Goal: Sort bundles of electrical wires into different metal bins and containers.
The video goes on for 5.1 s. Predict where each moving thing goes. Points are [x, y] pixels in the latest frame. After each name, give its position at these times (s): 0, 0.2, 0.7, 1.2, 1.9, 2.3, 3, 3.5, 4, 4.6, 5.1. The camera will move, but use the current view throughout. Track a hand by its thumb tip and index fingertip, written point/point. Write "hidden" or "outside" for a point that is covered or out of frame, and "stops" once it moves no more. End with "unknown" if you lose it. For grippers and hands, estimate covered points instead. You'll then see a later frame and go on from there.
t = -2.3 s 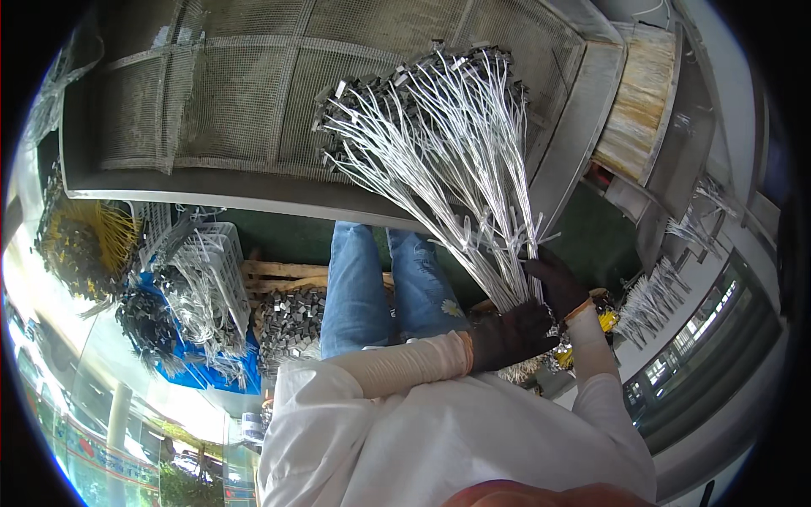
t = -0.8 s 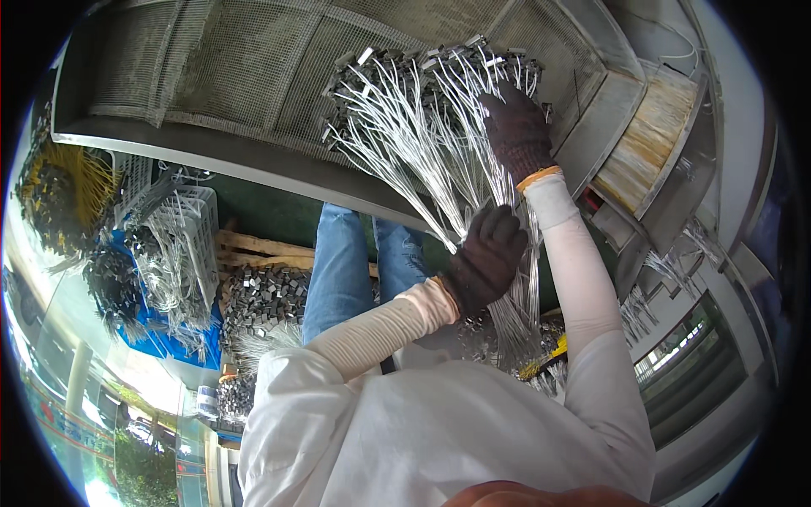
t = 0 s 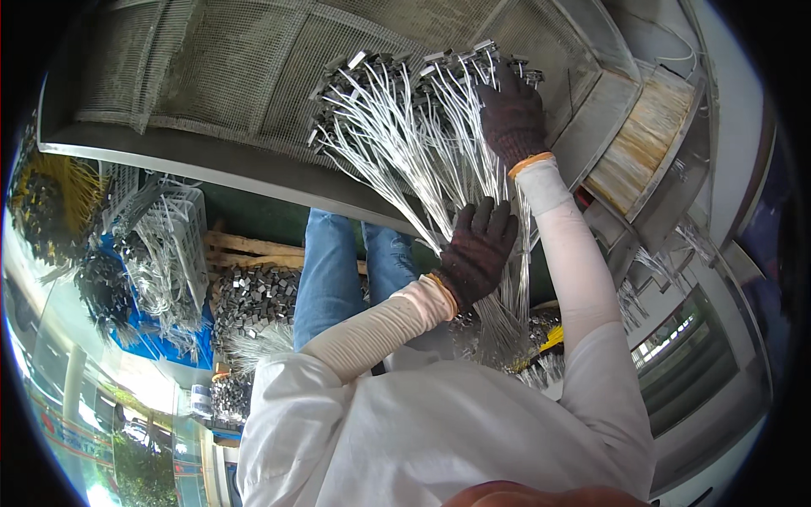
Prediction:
bunch of white wire bundles with metal ends: [450, 180] [448, 178] [454, 169] [454, 162] [457, 159] [456, 162] [460, 168] [459, 174] [461, 178] [458, 189] [460, 196]
left hand: [500, 251]/[509, 216] [500, 250]/[511, 212] [488, 180]/[489, 150] [483, 124]/[474, 115] [483, 119]/[479, 121] [488, 134]/[481, 123] [493, 140]/[486, 134] [486, 137]/[465, 121] [484, 141]/[466, 120] [472, 165]/[462, 141] [456, 168]/[449, 145]
right hand: [490, 103]/[482, 87] [484, 96]/[484, 84] [466, 98]/[475, 91] [458, 80]/[463, 74] [453, 70]/[457, 69] [453, 65]/[455, 61] [457, 67]/[460, 63] [552, 256]/[551, 240] [544, 330]/[541, 315] [508, 341]/[502, 320] [493, 339]/[483, 318]

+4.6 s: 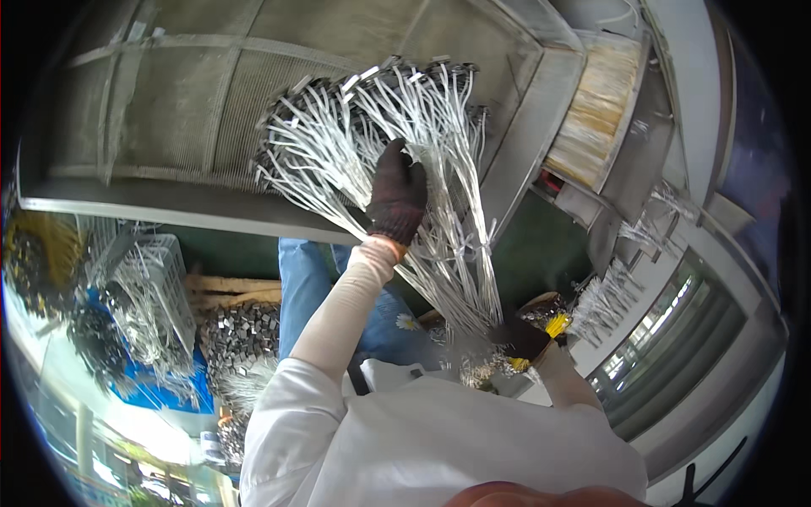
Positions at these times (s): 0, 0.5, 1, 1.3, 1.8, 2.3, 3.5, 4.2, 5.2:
bunch of white wire bundles with metal ends: [408, 193] [411, 199] [414, 197] [409, 200] [402, 207] [397, 214] [396, 223] stops
left hand: [415, 165]/[402, 143] [401, 171]/[390, 150] [397, 165]/[385, 141] [403, 166]/[397, 147] [346, 212]/[333, 201] [341, 230]/[327, 210] [348, 234]/[340, 209] [420, 233]/[417, 219] [438, 227]/[446, 233]
right hand: [492, 340]/[482, 319] [475, 340]/[462, 321] [470, 357]/[461, 326] [474, 356]/[466, 330] [480, 335]/[467, 318] [485, 336]/[472, 322] [382, 202]/[387, 190] [425, 206]/[424, 190] [429, 214]/[426, 206]

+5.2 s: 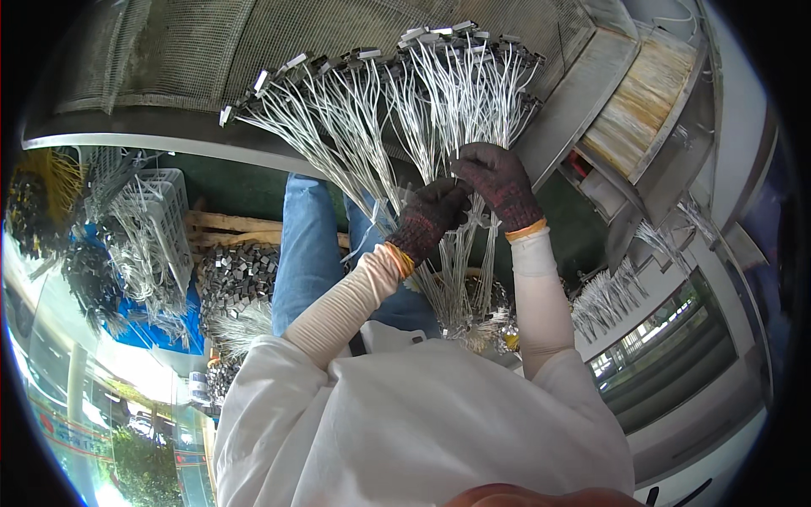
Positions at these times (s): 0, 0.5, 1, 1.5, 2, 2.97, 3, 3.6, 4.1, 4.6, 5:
left hand: [463, 184]/[471, 193] [460, 187]/[453, 193] [462, 196]/[456, 196] [465, 201]/[458, 199] [465, 201]/[459, 200] [453, 151]/[463, 160] [454, 146]/[465, 160] [459, 158]/[461, 168] [457, 164]/[459, 173] [387, 134]/[388, 114] [361, 148]/[363, 133]
right hand: [457, 168]/[454, 159] [442, 161]/[446, 155] [440, 143]/[440, 140] [433, 121]/[432, 122] [429, 110]/[427, 116] [433, 109]/[429, 112] [432, 104]/[427, 108] [441, 80]/[436, 80] [435, 82]/[433, 84] [455, 112]/[453, 97] [442, 140]/[443, 137]

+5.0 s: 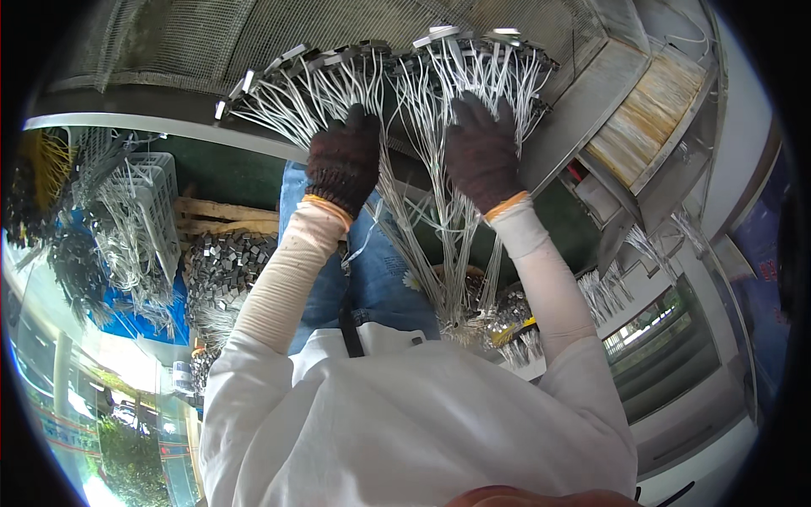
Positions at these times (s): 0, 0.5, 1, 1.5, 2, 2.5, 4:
bunch of white wire bundles with metal ends: [427, 167] [429, 170] [427, 168] [421, 168] [417, 172] [409, 174] [407, 165]
left hand: [370, 141]/[372, 125] [351, 154]/[363, 127] [339, 167]/[351, 138] [341, 182]/[332, 160] [329, 191]/[320, 155] [324, 191]/[318, 156] [314, 149]/[324, 127]
right hand: [454, 139]/[454, 135] [493, 144]/[489, 131] [488, 142]/[483, 129] [402, 157]/[391, 139] [397, 135]/[391, 105] [399, 137]/[394, 105] [417, 132]/[408, 97]

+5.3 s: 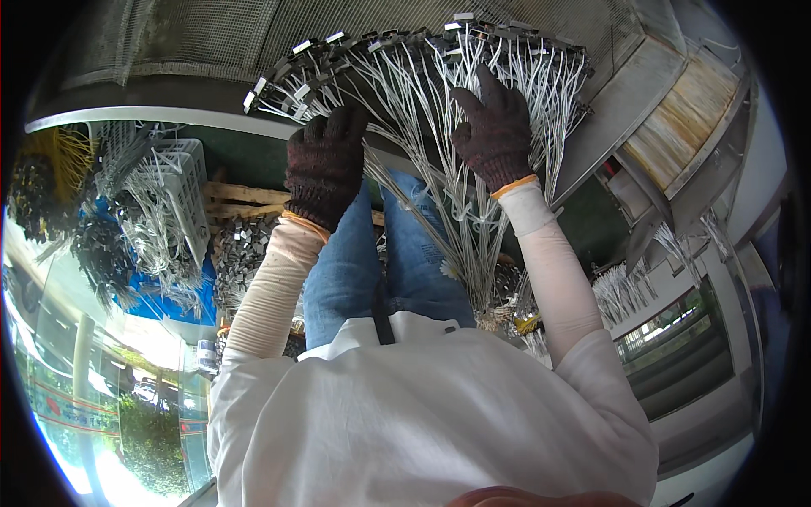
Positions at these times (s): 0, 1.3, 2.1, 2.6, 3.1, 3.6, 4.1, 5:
bunch of white wire bundles with metal ends: [451, 155] [447, 159] [450, 160] [453, 160] [464, 141] [467, 133] [462, 139] [473, 166]
left hand: [351, 143]/[363, 112] [345, 153]/[361, 113] [354, 153]/[368, 112] [396, 179]/[396, 180] [483, 180]/[457, 153] [493, 192]/[467, 152] [482, 192]/[466, 163] [412, 176]/[409, 172]
right hand: [467, 127]/[459, 92] [485, 127]/[478, 91] [474, 129]/[467, 92] [352, 127]/[371, 79] [452, 76]/[452, 63] [469, 59]/[465, 61] [451, 89]/[448, 63] [483, 217]/[495, 191]

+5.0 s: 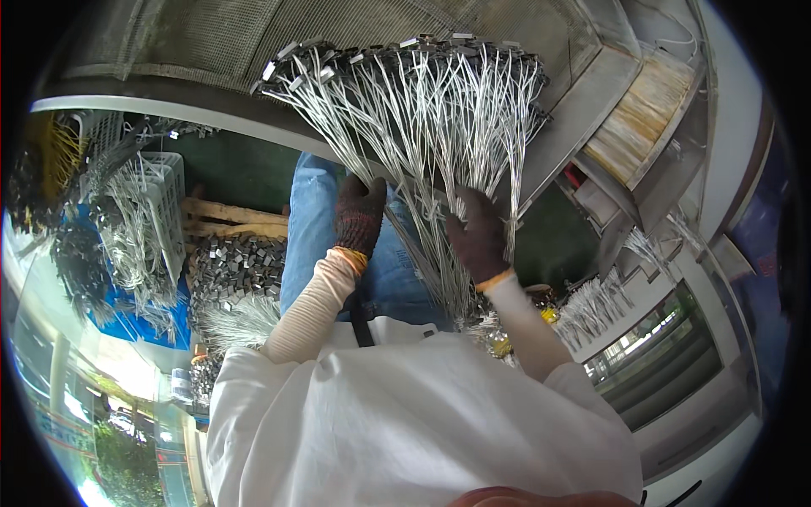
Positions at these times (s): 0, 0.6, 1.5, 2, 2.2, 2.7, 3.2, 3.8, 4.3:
left hand: [382, 178]/[379, 177] [418, 227]/[421, 211] [425, 218]/[437, 188] [400, 232]/[422, 206] [392, 230]/[416, 209] [347, 251]/[367, 247] [448, 88]/[467, 86] [367, 115]/[382, 98] [400, 95]/[440, 79]
right hand: [450, 216]/[460, 190] [487, 293]/[489, 287] [439, 300]/[442, 284] [459, 279]/[466, 265] [515, 242]/[524, 217] [469, 248]/[475, 210] [456, 251]/[456, 221] [452, 251]/[447, 228] [454, 251]/[441, 230]

